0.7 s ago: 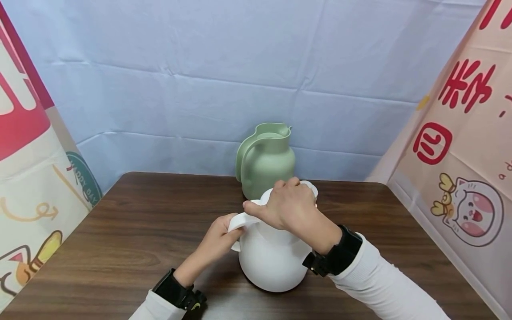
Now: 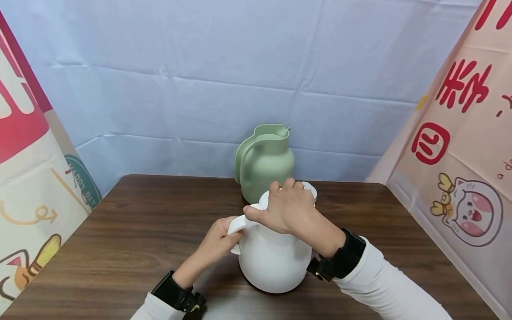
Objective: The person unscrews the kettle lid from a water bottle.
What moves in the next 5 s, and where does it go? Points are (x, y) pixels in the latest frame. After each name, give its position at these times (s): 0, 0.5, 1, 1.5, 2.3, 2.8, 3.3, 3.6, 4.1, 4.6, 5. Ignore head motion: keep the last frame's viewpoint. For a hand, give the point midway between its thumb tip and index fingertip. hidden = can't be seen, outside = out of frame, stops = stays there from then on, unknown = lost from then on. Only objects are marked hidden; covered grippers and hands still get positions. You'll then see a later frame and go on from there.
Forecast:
right hand: (269, 204) (269, 204) (269, 204) (269, 207) (269, 215) (279, 223) (278, 221) (274, 217) (285, 222) (295, 227) (299, 223)

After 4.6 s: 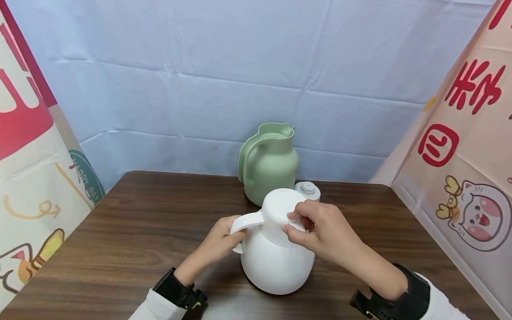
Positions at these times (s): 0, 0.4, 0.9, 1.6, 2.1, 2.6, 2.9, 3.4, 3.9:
right hand: (300, 228) (304, 224) (318, 214) (319, 203) (305, 189) (286, 182) (278, 183) (264, 198) (262, 213)

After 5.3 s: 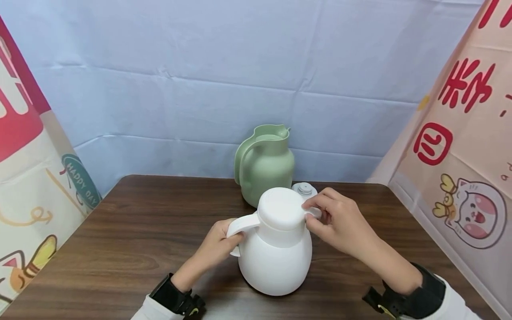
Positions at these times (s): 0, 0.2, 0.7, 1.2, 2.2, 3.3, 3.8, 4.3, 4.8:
white kettle lid with lever tab: (282, 206) (282, 205) (281, 205) (282, 205) (278, 207) (280, 203) (282, 203) (298, 204) (317, 205)
right hand: (313, 214) (317, 205) (310, 194) (302, 202) (275, 216) (278, 210) (279, 209) (297, 210) (312, 210)

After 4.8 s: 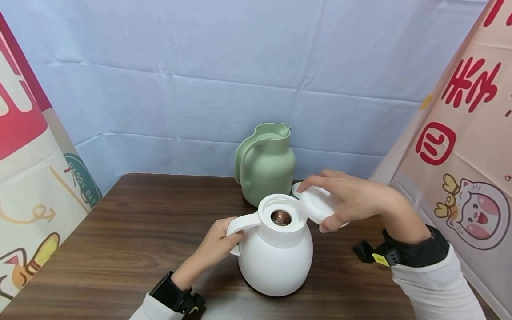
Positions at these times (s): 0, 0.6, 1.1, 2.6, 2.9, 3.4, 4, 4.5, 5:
white kettle lid with lever tab: (319, 205) (337, 212) (339, 223) (336, 248) (338, 251) (337, 251) (341, 248) (340, 242) (334, 246)
right hand: (315, 211) (332, 216) (334, 226) (328, 247) (332, 240) (343, 242) (351, 258) (351, 258) (344, 259)

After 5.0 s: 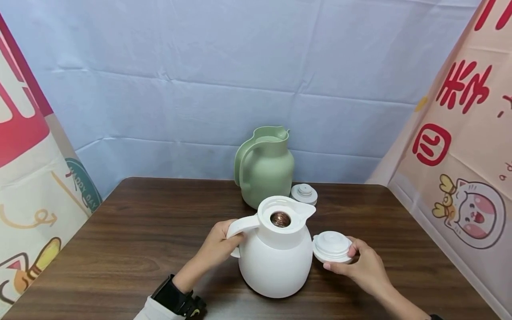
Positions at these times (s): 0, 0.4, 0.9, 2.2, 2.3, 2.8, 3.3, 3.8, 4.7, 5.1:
white thermos kettle: (275, 253) (275, 253) (276, 253) (259, 254) (255, 253) (236, 248) (219, 242) (200, 229) (190, 208) (187, 201)
white kettle lid with lever tab: (334, 246) (331, 251) (331, 262) (315, 258) (311, 257) (290, 250) (270, 241) (257, 236) (237, 217) (233, 212)
left hand: (253, 233) (253, 233) (253, 233) (230, 229) (225, 228) (205, 222) (187, 217) (168, 208) (151, 204) (152, 200)
right hand: (343, 259) (340, 257) (337, 265) (321, 264) (317, 263) (296, 255) (277, 248) (264, 240) (245, 221) (243, 219)

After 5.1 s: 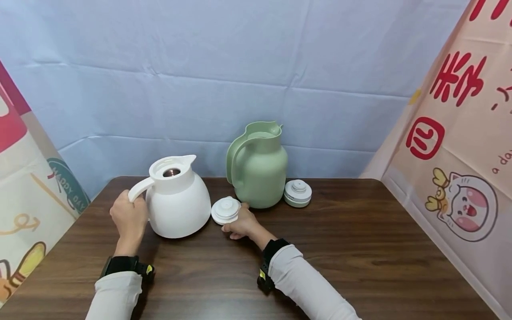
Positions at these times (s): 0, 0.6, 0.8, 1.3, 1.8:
white thermos kettle: (178, 201) (172, 191) stops
white kettle lid with lever tab: (226, 211) (218, 203) stops

